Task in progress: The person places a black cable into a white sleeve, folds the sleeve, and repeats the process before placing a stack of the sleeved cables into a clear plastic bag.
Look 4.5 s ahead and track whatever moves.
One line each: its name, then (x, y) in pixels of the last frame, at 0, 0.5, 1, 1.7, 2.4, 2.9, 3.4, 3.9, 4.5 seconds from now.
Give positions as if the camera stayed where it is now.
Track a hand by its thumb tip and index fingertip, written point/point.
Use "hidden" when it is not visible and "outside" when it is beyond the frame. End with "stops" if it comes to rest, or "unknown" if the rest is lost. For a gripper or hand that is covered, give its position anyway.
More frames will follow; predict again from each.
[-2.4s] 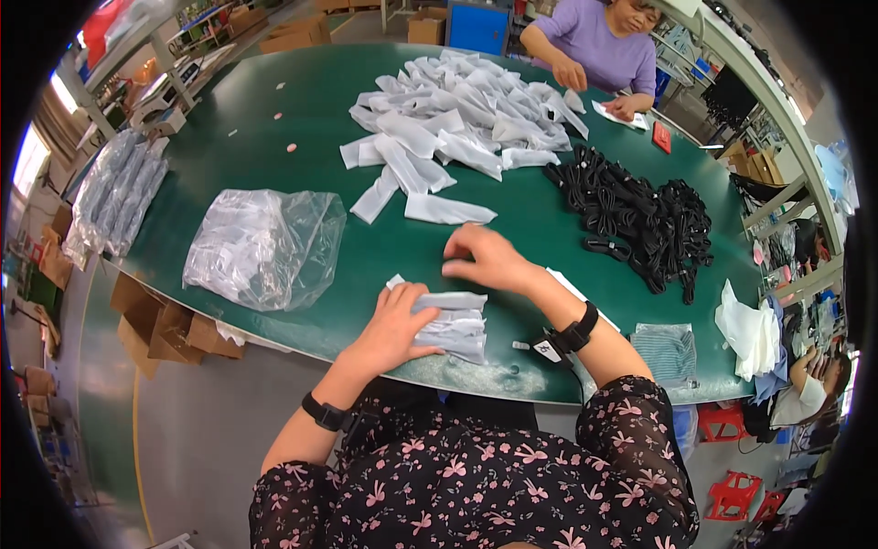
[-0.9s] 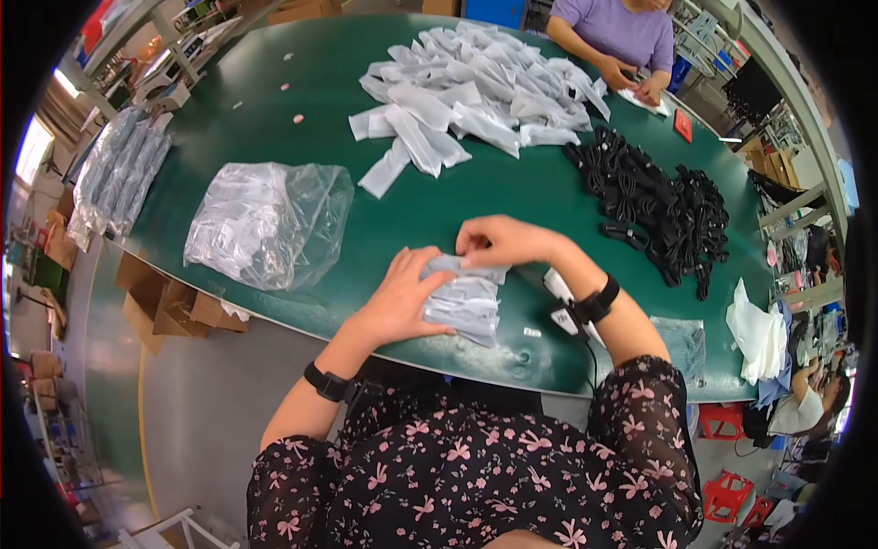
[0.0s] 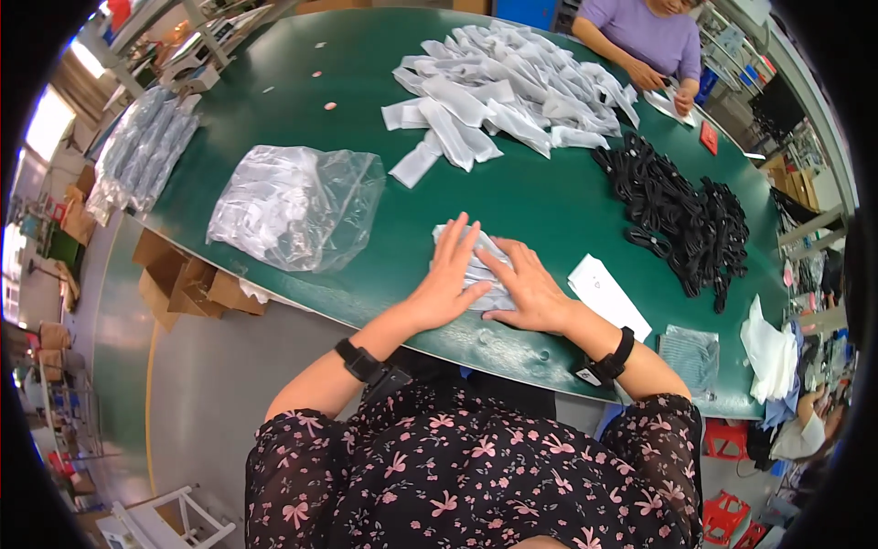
stack of white sleeved cables: (476, 270) (459, 244) (418, 221) (320, 201) hidden hidden hidden hidden hidden
loose bunch of white sleeved cables: (451, 129) (451, 129) (451, 129) (451, 129) (459, 148) (483, 177) (487, 168) stops
left hand: (489, 292)/(476, 226) (398, 178)/(378, 161) (333, 232)/(327, 210) (320, 232)/(321, 223) (381, 284)/(389, 267) (438, 302)/(446, 290) (446, 308)/(455, 295) (471, 301)/(489, 270) (479, 310)/(499, 288)
right hand: (489, 318)/(480, 249) (484, 280)/(484, 223) (447, 258)/(446, 198) (324, 220)/(333, 184) (425, 157)/(424, 133) (485, 169)/(479, 166) (453, 264)/(454, 252) (516, 233)/(524, 218) (487, 240)/(491, 217)

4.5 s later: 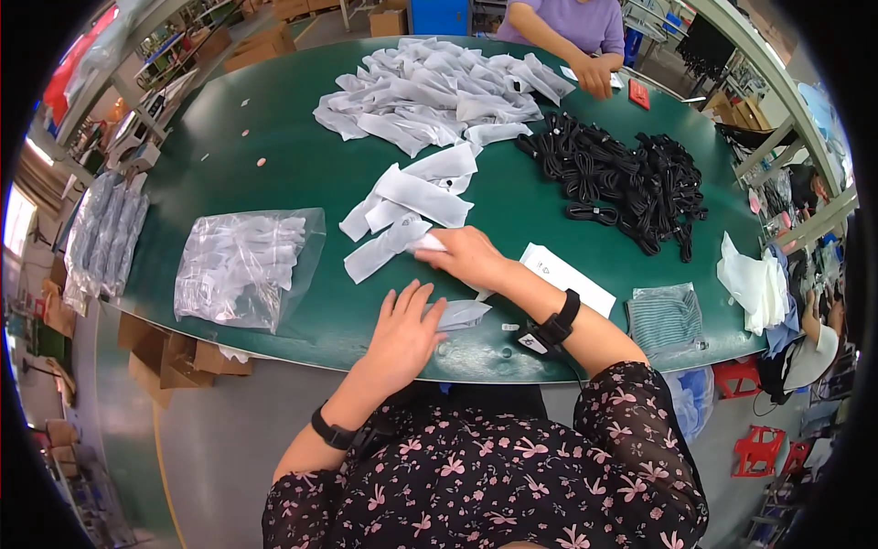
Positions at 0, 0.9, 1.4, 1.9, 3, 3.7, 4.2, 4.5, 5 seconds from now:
white sleeved cable: hidden hidden (399, 205) (399, 205) (390, 211) (409, 237) (417, 270) hidden hidden
left hand: (430, 326)/(442, 302) (440, 334)/(444, 318) (440, 340)/(447, 302) (435, 345)/(428, 295) (444, 344)/(432, 286) (437, 347)/(434, 289) (441, 341)/(439, 284) (437, 342)/(440, 281) (426, 286)/(421, 257)
right hand: (422, 258)/(423, 235) (443, 246)/(446, 225) (457, 289)/(453, 272) (426, 253)/(419, 242) (414, 223)/(410, 208) (407, 241)/(413, 223) (442, 281)/(443, 261) (451, 304)/(439, 261) (446, 343)/(432, 280)

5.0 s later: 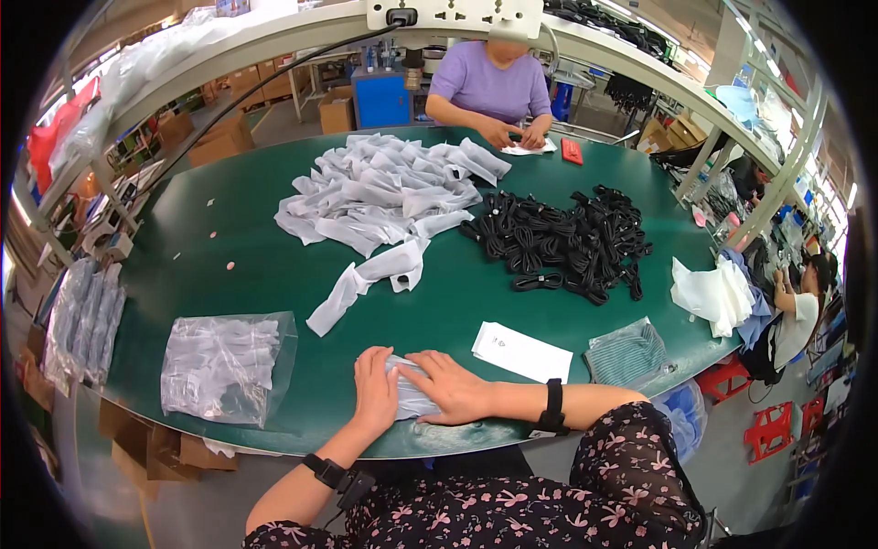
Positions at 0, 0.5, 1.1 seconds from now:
clear plastic bag of sleeved cables: (226, 366) (226, 366) (201, 374)
stack of white sleeved cables: (409, 388) (396, 344) (268, 379)
left hand: (396, 369)/(388, 343) (353, 368)/(334, 339) (240, 393)/(238, 391)
right hand: (422, 419)/(400, 363) (424, 373)/(411, 325) (281, 399)/(265, 371)

